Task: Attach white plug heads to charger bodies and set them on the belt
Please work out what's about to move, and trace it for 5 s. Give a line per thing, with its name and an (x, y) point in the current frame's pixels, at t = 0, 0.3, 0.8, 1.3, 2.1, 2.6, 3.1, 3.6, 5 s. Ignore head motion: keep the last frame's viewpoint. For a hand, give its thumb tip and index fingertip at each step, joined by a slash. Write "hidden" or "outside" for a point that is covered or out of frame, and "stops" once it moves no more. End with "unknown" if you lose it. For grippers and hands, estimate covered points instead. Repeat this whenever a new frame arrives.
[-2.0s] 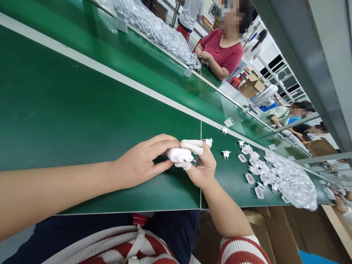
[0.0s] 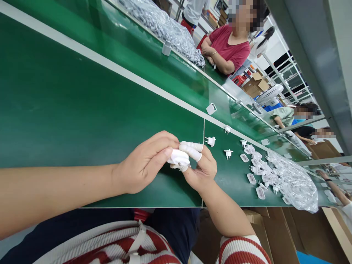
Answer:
white charger with plug head: (179, 158) (177, 158) (177, 158) (178, 161) (188, 139) (175, 71) (161, 65) (161, 65) hidden
white open charger body: (212, 109) (212, 109) (212, 109) (212, 109) (212, 109) (212, 109) (194, 87) (187, 156) (176, 149)
white two-pin plug head: (211, 142) (211, 142) (211, 142) (211, 142) (211, 142) (212, 135) (213, 134) (206, 136) (184, 146)
left hand: (171, 150)/(180, 154) (168, 144)/(177, 153) (167, 145)/(177, 152) (167, 147)/(176, 153) (180, 140)/(173, 132) (163, 73)/(151, 73) (173, 89)/(169, 76) (181, 158)/(184, 140) (182, 155)/(179, 153)
right hand: (177, 160)/(181, 145) (171, 163)/(178, 147) (172, 163)/(178, 147) (177, 161)/(179, 148) (186, 145)/(192, 129) (205, 144)/(201, 132) (215, 130)/(212, 128) (204, 132)/(203, 129) (188, 148)/(187, 142)

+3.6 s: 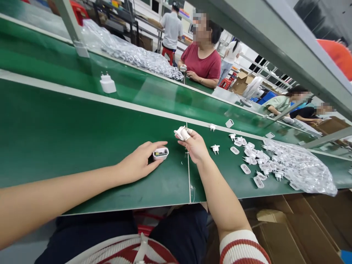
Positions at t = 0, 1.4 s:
white two-pin plug head: (180, 133) (154, 144)
left hand: (163, 159)/(166, 143) (162, 155)/(161, 155)
right hand: (179, 131)/(180, 129) (162, 147)/(157, 140)

